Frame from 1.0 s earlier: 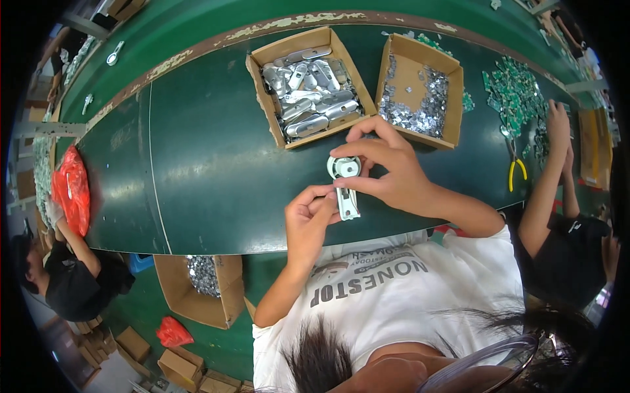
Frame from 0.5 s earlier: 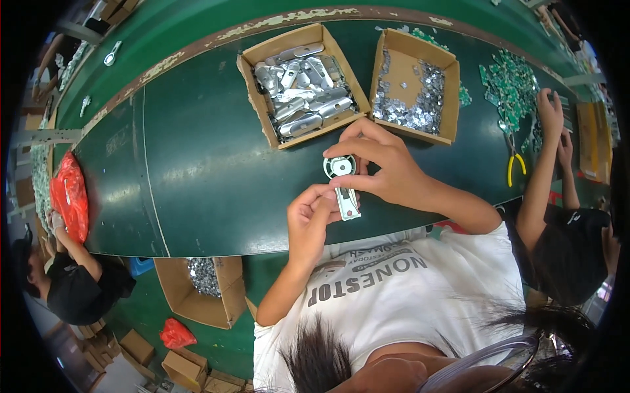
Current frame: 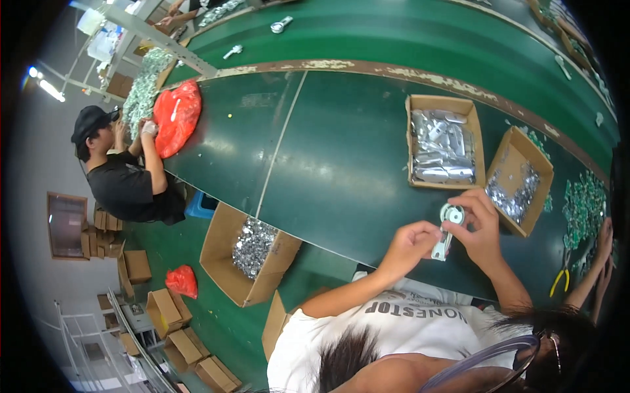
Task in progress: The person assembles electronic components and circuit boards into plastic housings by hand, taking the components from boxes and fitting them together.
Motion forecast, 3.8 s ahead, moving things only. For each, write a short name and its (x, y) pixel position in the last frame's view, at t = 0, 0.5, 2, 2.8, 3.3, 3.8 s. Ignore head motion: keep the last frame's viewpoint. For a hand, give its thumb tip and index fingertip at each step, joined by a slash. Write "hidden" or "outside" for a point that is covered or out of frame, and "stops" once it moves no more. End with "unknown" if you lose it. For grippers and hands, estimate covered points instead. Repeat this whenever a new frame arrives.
pale green plastic mini fan housing: (447, 229) (442, 225) (445, 224) (449, 235) (452, 236) (470, 235)
left hand: (435, 234)/(440, 236) (425, 226)/(437, 234) (437, 242)/(438, 234) (444, 242)/(448, 242) (437, 232)/(448, 237) (433, 227)/(437, 220)
right hand: (447, 224)/(452, 203) (441, 224)/(446, 201) (448, 219)/(449, 198) (447, 212)/(449, 211) (454, 208)/(452, 210) (465, 218)/(469, 217)

